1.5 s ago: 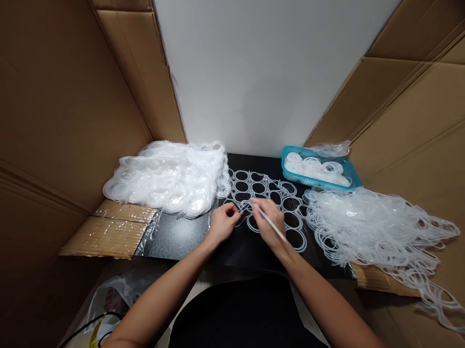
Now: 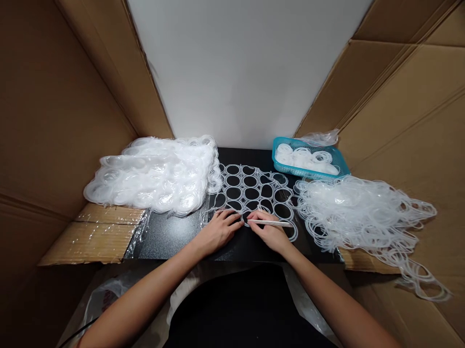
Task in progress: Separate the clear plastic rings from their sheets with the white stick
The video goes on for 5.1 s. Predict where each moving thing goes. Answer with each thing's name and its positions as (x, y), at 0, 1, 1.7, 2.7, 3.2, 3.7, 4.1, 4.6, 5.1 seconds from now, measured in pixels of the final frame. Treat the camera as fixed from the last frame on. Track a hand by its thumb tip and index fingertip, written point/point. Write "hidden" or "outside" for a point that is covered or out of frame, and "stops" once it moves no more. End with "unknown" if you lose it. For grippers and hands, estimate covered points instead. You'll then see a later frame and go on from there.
white stick: (270, 222) (322, 206) (281, 234) (321, 212) (302, 227) (294, 239) (292, 243) (283, 254) (339, 216)
left hand: (236, 230)/(245, 225) (232, 235)/(237, 231) (246, 242)/(255, 228) (244, 233)/(250, 223) (259, 239)/(267, 231) (257, 238)/(267, 229) (256, 240)/(267, 231) (256, 240)/(267, 232) (257, 244)/(269, 238)
right hand: (249, 221)/(252, 226) (293, 200)/(292, 204) (259, 227)/(257, 231) (309, 200)/(304, 201) (280, 219)/(277, 222) (273, 228)/(272, 235) (271, 229)/(270, 235) (270, 233)/(264, 236) (304, 206)/(311, 216)

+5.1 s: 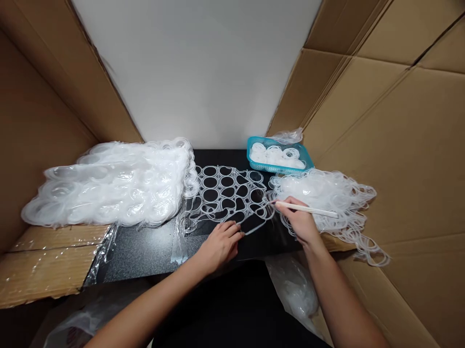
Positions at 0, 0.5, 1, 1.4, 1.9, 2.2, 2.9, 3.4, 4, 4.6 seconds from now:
white stick: (306, 209) (289, 236) (298, 221) (310, 187) (297, 194) (282, 213) (273, 230) (300, 199) (290, 234) (298, 223)
left hand: (237, 246)/(248, 238) (260, 222)/(257, 229) (249, 231)/(250, 234) (248, 235)/(246, 242) (235, 234)/(242, 232) (247, 234)/(253, 224) (248, 237)/(254, 224) (250, 238)/(255, 225) (260, 218)/(261, 225) (260, 217)/(259, 217)
right hand: (277, 203)/(283, 212) (262, 224)/(263, 232) (282, 202)/(279, 207) (287, 179)/(290, 186) (295, 193)/(299, 196) (259, 213)/(261, 217) (256, 220)/(251, 220) (276, 199)/(281, 206) (267, 220)/(266, 226) (271, 212)/(274, 222)

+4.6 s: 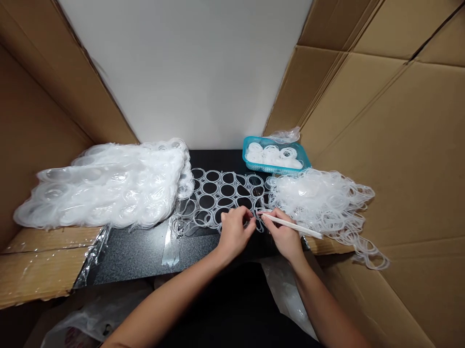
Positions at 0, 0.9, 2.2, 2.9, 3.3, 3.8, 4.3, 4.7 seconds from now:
white stick: (291, 225) (307, 183) (276, 191) (293, 198) (293, 207) (288, 209) (286, 213) (267, 243)
clear plastic ring sheet: (224, 200) (221, 199) (209, 194) stops
bunch of clear plastic rings: hidden hidden (243, 196) (241, 202) (236, 210) (206, 193) (185, 207) (199, 209)
left hand: (253, 218)/(252, 218) (245, 203)/(246, 201) (248, 210)/(250, 175) (226, 205)/(228, 175) (226, 217)/(228, 178) (206, 198)/(200, 179) (215, 179)/(215, 165) (221, 182)/(222, 176)
right hand: (264, 214)/(268, 224) (279, 186)/(287, 190) (245, 197)/(255, 203) (277, 204)/(282, 208) (275, 226)/(277, 228) (267, 229)/(269, 232) (264, 214)/(268, 222) (248, 203)/(241, 207)

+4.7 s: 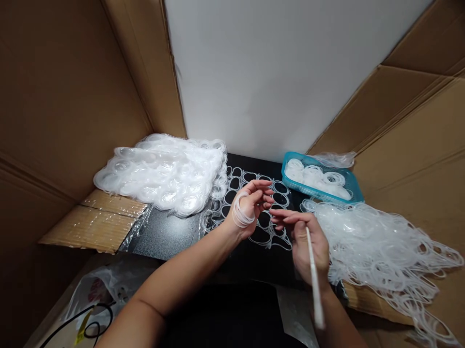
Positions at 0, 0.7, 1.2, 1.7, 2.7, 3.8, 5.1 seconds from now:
white stick: (314, 271) (272, 240) (324, 184) (288, 259) (326, 271) (271, 223) (256, 220)
bunch of clear plastic rings: (243, 212) (259, 200) (331, 175) (331, 188) stops
left hand: (267, 191)/(269, 184) (251, 197)/(268, 185) (241, 232)/(251, 223) (243, 218)/(251, 213) (250, 237)/(257, 242) (251, 236)/(252, 222) (237, 237)/(236, 222)
right hand: (296, 221)/(287, 222) (261, 206)/(270, 218) (324, 173)/(330, 176) (277, 234)/(286, 239) (310, 244)/(322, 253) (255, 220)/(252, 222) (238, 218)/(238, 223)

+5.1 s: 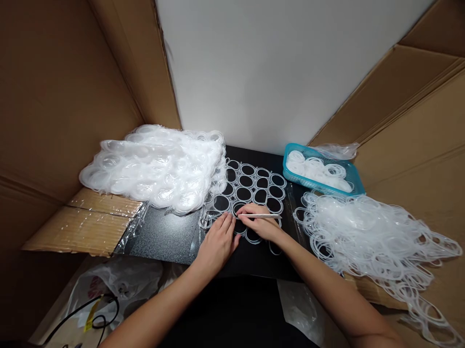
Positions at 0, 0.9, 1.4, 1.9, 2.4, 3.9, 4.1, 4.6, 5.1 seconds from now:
white stick: (258, 216) (262, 201) (252, 213) (251, 213) (248, 233) (311, 211) (341, 216) (308, 218) (307, 218)
left hand: (238, 233)/(236, 218) (231, 235)/(233, 219) (227, 236)/(227, 222) (226, 235)/(227, 221) (225, 235)/(226, 221) (272, 285)/(286, 251) (276, 249)/(285, 228) (271, 233)/(276, 221) (273, 233)/(279, 218)
right hand: (239, 214)/(239, 220) (239, 204)/(237, 210) (232, 216)/(230, 221) (230, 216)/(230, 222) (228, 224)/(224, 225) (323, 204)/(320, 211) (316, 201)/(314, 207) (284, 214)/(284, 218) (284, 214)/(282, 217)

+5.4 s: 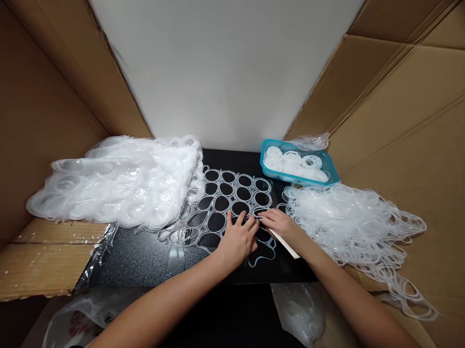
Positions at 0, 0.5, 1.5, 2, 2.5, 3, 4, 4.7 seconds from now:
white stick: (280, 240) (321, 190) (261, 227) (259, 239) (294, 191) (301, 198) (259, 210) (249, 221)
clear plastic ring sheet: (230, 210) (229, 213) (226, 215) (226, 215) (229, 216) (230, 216) (229, 220) (229, 219)
left hand: (255, 238)/(260, 222) (258, 246)/(264, 230) (239, 238)/(240, 222) (237, 239)/(240, 223) (244, 244)/(245, 229) (252, 232)/(256, 221) (224, 238)/(227, 224) (223, 240)/(226, 225)
right hand: (266, 222)/(259, 224) (291, 183)/(300, 192) (243, 222)/(241, 227) (241, 226)/(236, 228) (275, 184)/(275, 191) (273, 198)/(283, 200) (232, 208)/(238, 212) (230, 221)/(232, 226)

